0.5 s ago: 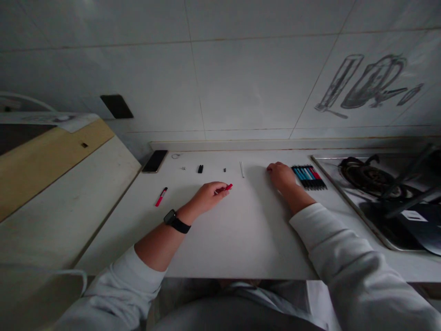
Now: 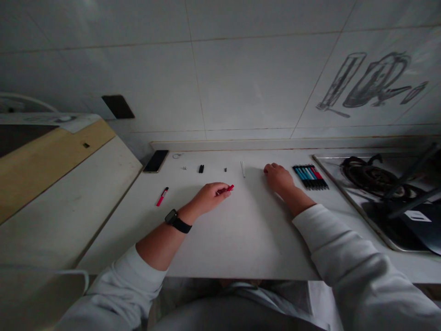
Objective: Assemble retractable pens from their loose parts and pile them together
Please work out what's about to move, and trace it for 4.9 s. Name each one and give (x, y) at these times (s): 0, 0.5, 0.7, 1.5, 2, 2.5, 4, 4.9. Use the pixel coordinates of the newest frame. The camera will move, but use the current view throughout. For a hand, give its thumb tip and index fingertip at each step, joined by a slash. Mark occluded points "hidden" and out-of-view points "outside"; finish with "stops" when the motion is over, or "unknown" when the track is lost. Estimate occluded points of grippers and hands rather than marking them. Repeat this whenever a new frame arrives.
red pen barrel with black clip: (226, 189) (227, 190) (228, 190) (246, 180) (245, 196) (245, 194) (247, 199) (247, 199)
left hand: (231, 193)/(230, 194) (232, 194)/(232, 194) (231, 194)/(233, 194) (230, 192)/(231, 192) (216, 183)/(218, 180) (191, 173)/(189, 163) (194, 175)/(195, 176) (194, 165)/(195, 164)
right hand: (267, 172)/(264, 173) (237, 184)/(238, 184) (235, 186)/(235, 187) (240, 182)/(238, 179) (243, 200)/(242, 199) (240, 199)/(239, 193) (233, 179)/(229, 173) (210, 169)/(207, 169)

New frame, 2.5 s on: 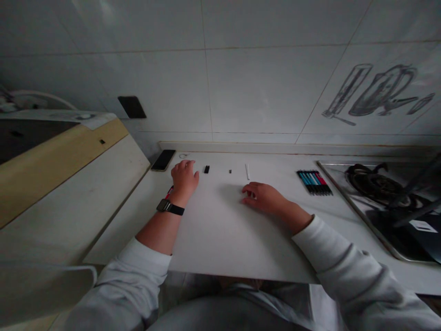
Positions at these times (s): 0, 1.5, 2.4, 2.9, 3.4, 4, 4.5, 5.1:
black pen grip section: (208, 169) (208, 169) (211, 171) (224, 169) (243, 176) (242, 179) (239, 181) (238, 182)
silver pen tip cone: hidden hidden hidden (210, 167) (232, 172) (231, 180) stops
left hand: (197, 172)/(196, 163) (199, 175)/(201, 176) (201, 165)/(201, 164) (211, 168)/(210, 167) (229, 174)/(229, 173) (230, 182)/(230, 181) (231, 180)/(230, 183) (232, 180)/(230, 186)
right hand: (244, 200)/(243, 194) (238, 180)/(234, 174) (215, 169)/(213, 170) (227, 169)/(224, 168) (246, 177)/(242, 175) (245, 181)/(243, 179) (244, 184)/(241, 181) (243, 185)/(240, 182)

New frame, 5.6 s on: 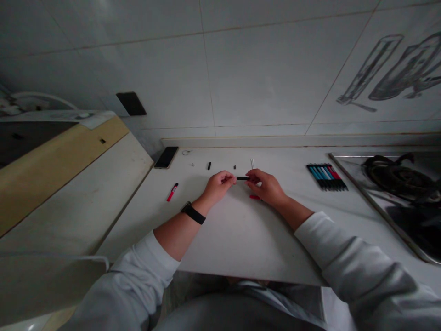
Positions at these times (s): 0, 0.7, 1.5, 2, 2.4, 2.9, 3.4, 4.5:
black pen grip section: (243, 178) (242, 179) (241, 180) (233, 171) (233, 170) (237, 175) (241, 180) (238, 174)
small metal spring: (236, 167) (236, 167) (236, 167) (240, 170) (243, 171) (247, 174) (247, 179) hidden
right hand: (247, 182)/(245, 178) (247, 182)/(246, 182) (245, 182)/(244, 180) (244, 170)/(237, 165) (240, 171)/(239, 171) (252, 176)/(249, 176) (250, 181)/(248, 181) (261, 173)/(254, 170)

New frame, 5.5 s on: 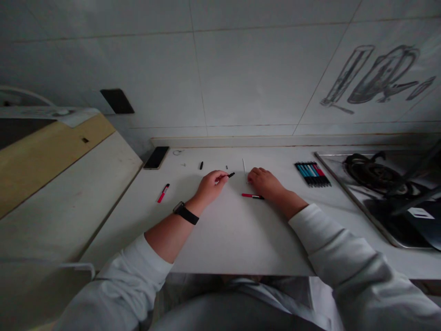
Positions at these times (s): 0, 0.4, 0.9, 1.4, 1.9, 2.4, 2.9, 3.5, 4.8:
red pen barrel with black clip: (252, 195) (252, 195) (252, 195) (252, 195) (252, 195) (252, 195) (249, 191) (256, 170) (246, 181)
black pen grip section: (230, 175) (232, 179) (233, 182) (234, 185) (235, 184) (235, 182) (229, 173) (229, 175) (232, 180)
white ink refill: (243, 173) (241, 177) (241, 181) (243, 181) (246, 181) (248, 181) (244, 177) (239, 172) hidden
left hand: (227, 178)/(229, 176) (229, 180)/(230, 179) (231, 184)/(232, 182) (234, 187)/(235, 185) (234, 187)/(235, 185) (233, 184)/(235, 183) (226, 177)/(227, 177) (226, 178)/(227, 176) (231, 182)/(231, 178)
right hand: (251, 179)/(249, 180) (246, 177)/(243, 178) (243, 181)/(240, 180) (241, 180)/(237, 178) (243, 181)/(236, 175) (258, 164)/(251, 160) (245, 193)/(245, 192) (251, 171)/(249, 170) (243, 182)/(241, 181)

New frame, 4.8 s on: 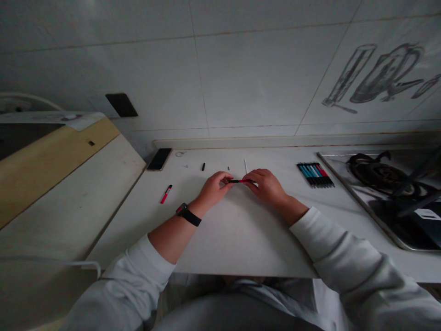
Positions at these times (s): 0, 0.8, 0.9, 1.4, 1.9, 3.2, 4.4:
red pen barrel with black clip: (248, 182) (249, 181) (249, 180) (249, 180) (249, 182) (250, 181) (297, 152)
black pen grip section: (234, 181) (236, 180) (235, 179) (236, 180) (236, 182) (235, 181) (289, 166)
left hand: (233, 183)/(233, 179) (231, 180)/(230, 185) (232, 183)/(231, 180) (233, 182)/(231, 181) (232, 182)/(231, 185) (232, 183)/(232, 183) (236, 186)/(238, 188)
right hand: (245, 183)/(242, 182) (246, 181)/(243, 181) (246, 181)/(243, 180) (246, 181)/(244, 181) (245, 182)/(243, 182) (246, 182)/(243, 182) (300, 143)/(303, 141)

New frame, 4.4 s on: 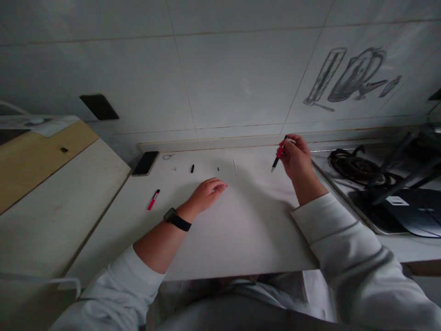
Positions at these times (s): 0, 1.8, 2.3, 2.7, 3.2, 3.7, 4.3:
red pen barrel with black clip: (281, 150) (286, 168) stops
black pen grip section: (275, 164) (295, 179) stops
left hand: (225, 186)/(228, 189) (225, 191)/(228, 191) (225, 191)/(228, 191) (225, 191)/(228, 191) (225, 191)/(228, 190) (224, 189)/(226, 191) (163, 194)/(152, 192)
right hand: (285, 141)/(287, 139) (290, 175)/(296, 172) (292, 173)/(297, 170) (291, 171)/(297, 170) (280, 148)/(282, 153) (228, 194)/(235, 198) (228, 195)/(234, 199)

